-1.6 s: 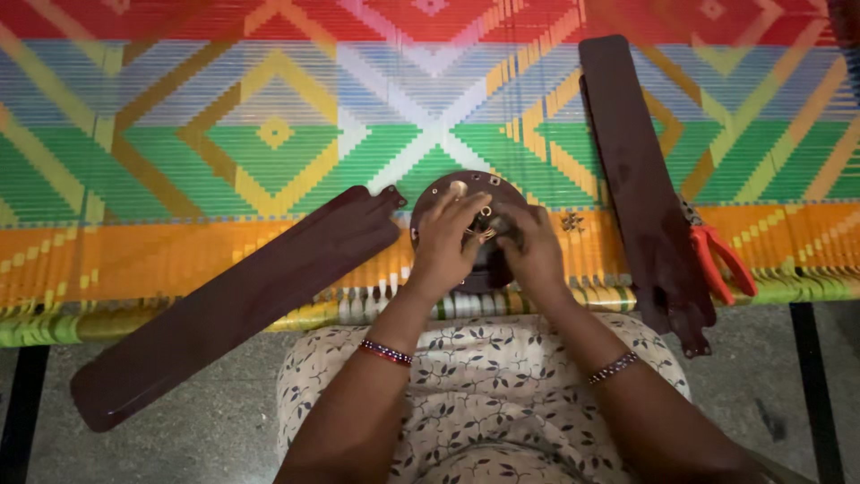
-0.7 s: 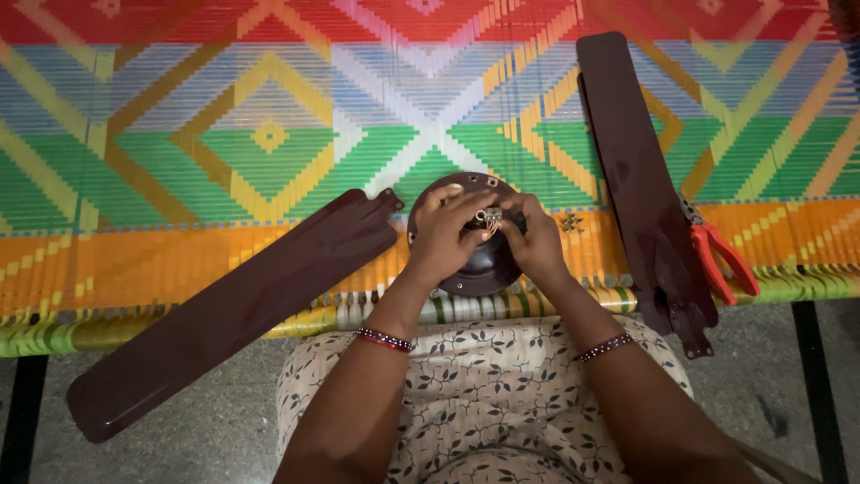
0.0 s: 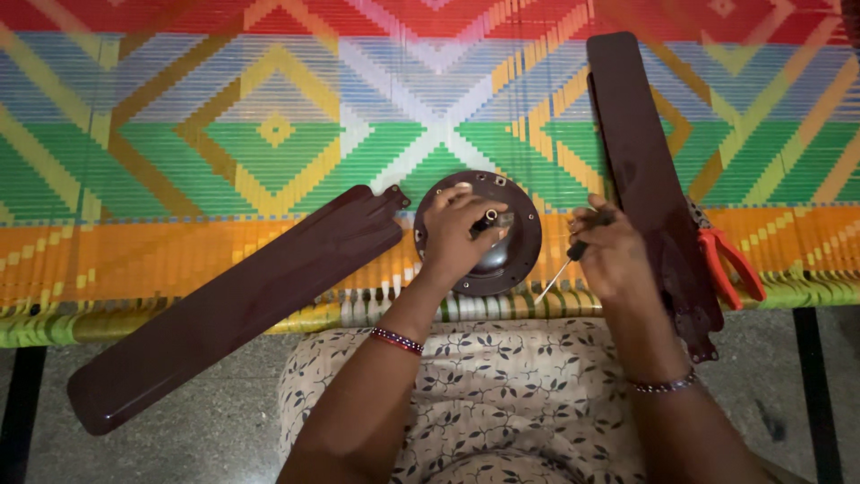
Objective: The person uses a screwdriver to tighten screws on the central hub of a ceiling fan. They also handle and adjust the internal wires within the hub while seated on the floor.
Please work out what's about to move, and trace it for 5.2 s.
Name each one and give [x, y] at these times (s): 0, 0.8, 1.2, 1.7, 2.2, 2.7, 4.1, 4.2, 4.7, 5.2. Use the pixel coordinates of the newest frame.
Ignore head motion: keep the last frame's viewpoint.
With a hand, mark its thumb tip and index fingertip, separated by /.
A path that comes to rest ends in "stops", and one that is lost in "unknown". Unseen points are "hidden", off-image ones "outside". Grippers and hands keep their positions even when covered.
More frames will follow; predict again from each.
black-handled screwdriver: [572, 255] [575, 223] [574, 224] [563, 232] [550, 238] [549, 241] stops
right hand: [582, 229]/[589, 194] [580, 224]/[599, 210] [578, 226]/[595, 211] [563, 235]/[599, 218] [550, 245]/[572, 226] [554, 251]/[562, 228] [563, 249]/[560, 238] [556, 254]/[558, 242] [551, 260]/[553, 248] [546, 258]/[548, 258]

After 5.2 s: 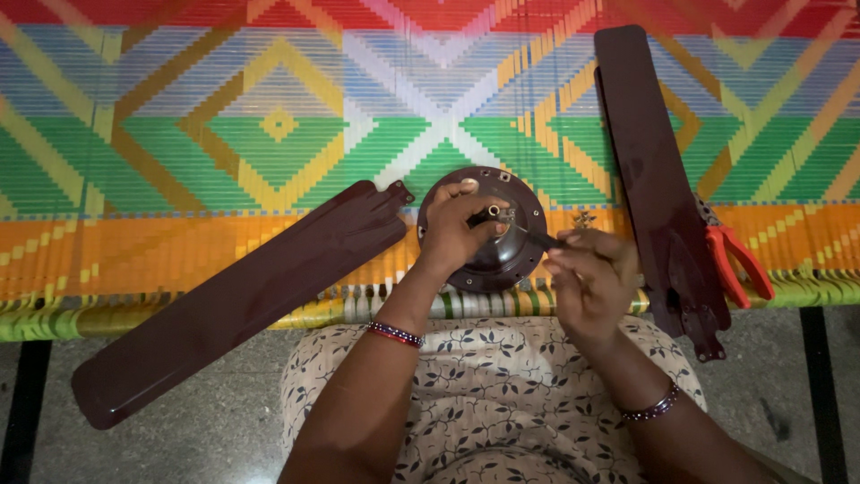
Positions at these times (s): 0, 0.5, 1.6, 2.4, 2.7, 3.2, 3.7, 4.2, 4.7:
black-handled screwdriver: [548, 241] [546, 241] [496, 302] [579, 227] [576, 224] [572, 227] [566, 228] [558, 223] [554, 229]
right hand: [550, 255]/[552, 255] [561, 250]/[550, 252] [528, 265]/[525, 253] [568, 231]/[586, 216] [565, 234]/[583, 218] [560, 235]/[576, 224] [552, 239]/[589, 215] [546, 234]/[601, 201] [562, 233]/[574, 220]

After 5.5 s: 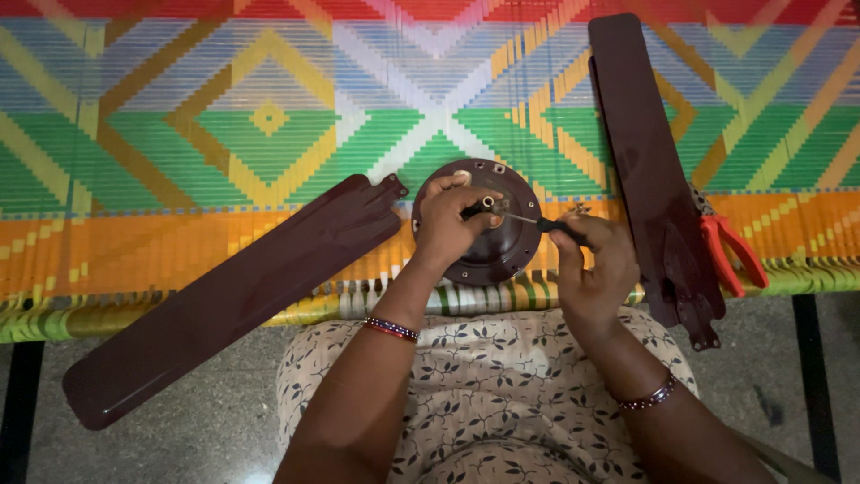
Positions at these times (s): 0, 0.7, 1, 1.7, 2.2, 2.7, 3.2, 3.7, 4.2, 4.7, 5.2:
black-handled screwdriver: [548, 226] [537, 237] [548, 233] [544, 231] [542, 230] [544, 232] [544, 232] [535, 230] [607, 254] hidden hidden
left hand: [500, 224]/[497, 197] [501, 221]/[499, 196] [501, 219]/[499, 196] [502, 221]/[501, 197] [504, 221]/[502, 197] [504, 220]/[501, 197] [502, 221]/[500, 196] [504, 223]/[501, 197] [478, 205]/[482, 181] [476, 204]/[481, 180] [493, 217]/[491, 218]
right hand: [556, 233]/[574, 224] [536, 257]/[533, 247] [561, 241]/[563, 223] [559, 241]/[565, 226] [562, 240]/[556, 221] [572, 245]/[557, 243] [568, 247]/[557, 247] [556, 249]/[539, 245] [626, 194]/[625, 179] [512, 215]/[505, 199] [512, 221]/[507, 200]

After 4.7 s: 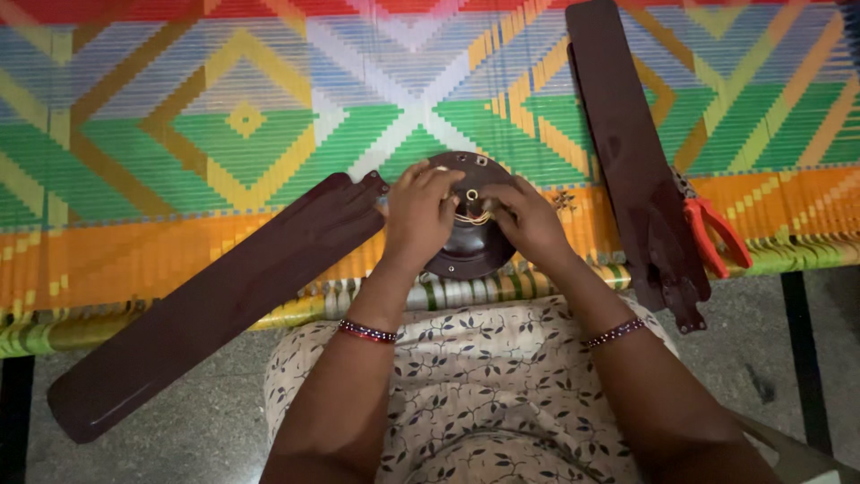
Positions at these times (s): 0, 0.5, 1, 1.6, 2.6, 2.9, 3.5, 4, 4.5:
left hand: [454, 199]/[458, 174] [472, 211]/[470, 211] [467, 212]/[470, 212] [464, 220]/[463, 215] [461, 215]/[452, 206] [469, 231]/[470, 222] [472, 223]/[469, 220] [471, 225]/[469, 221] [473, 225]/[464, 212]
right hand: [491, 208]/[483, 192] [491, 213]/[485, 192] [492, 215]/[484, 192] [492, 213]/[485, 193] [489, 218]/[485, 197] [492, 218]/[484, 196] [495, 213]/[489, 199] [496, 221]/[493, 208] [494, 209]/[497, 191]

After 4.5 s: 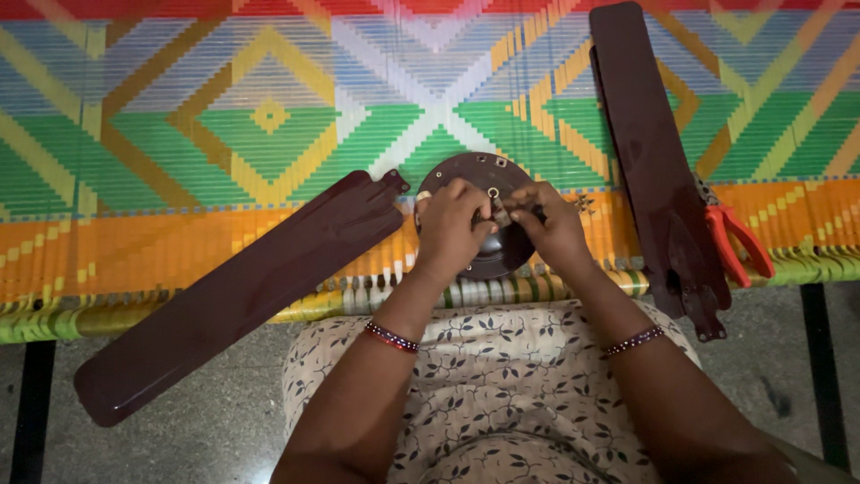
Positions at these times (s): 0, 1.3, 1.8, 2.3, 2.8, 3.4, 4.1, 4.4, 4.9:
black-handled screwdriver: hidden [570, 217] [566, 204] [565, 247] [549, 245] [546, 244] stops
left hand: [494, 228]/[486, 214] [498, 228]/[497, 196] stops
right hand: [515, 212]/[519, 194] [606, 182]/[606, 171] [547, 211]/[554, 193] [556, 251]/[601, 237] [535, 248]/[571, 242] [533, 248]/[565, 244] [531, 250]/[555, 247] [531, 245]/[557, 238] [532, 251]/[550, 228]

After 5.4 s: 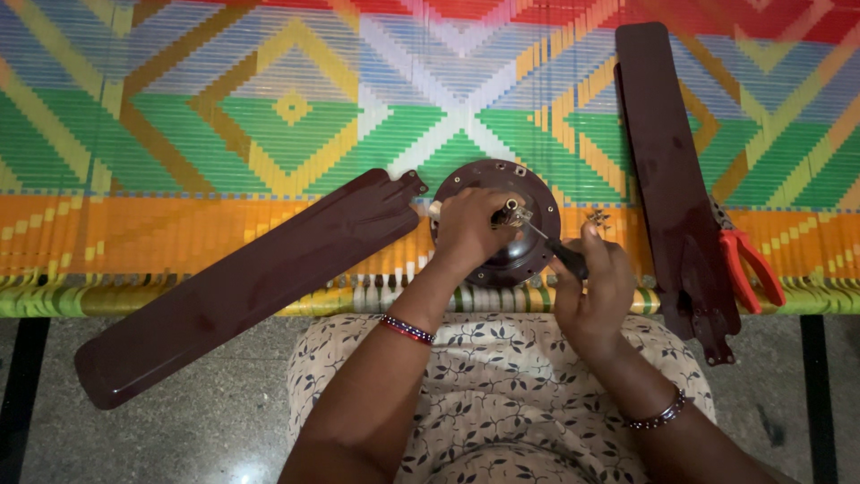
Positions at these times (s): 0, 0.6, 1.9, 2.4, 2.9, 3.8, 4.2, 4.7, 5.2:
black-handled screwdriver: [560, 253] [561, 245] [564, 255] [564, 253] [566, 255] [560, 248] [559, 247] [559, 249] [581, 246]
right hand: [559, 255]/[591, 223] [571, 254]/[576, 250] [562, 267]/[563, 266] [560, 265]/[565, 264] [563, 265]/[569, 268] [562, 261]/[561, 252] [569, 257]/[564, 245] [566, 258]/[561, 245] [599, 261]/[611, 253]

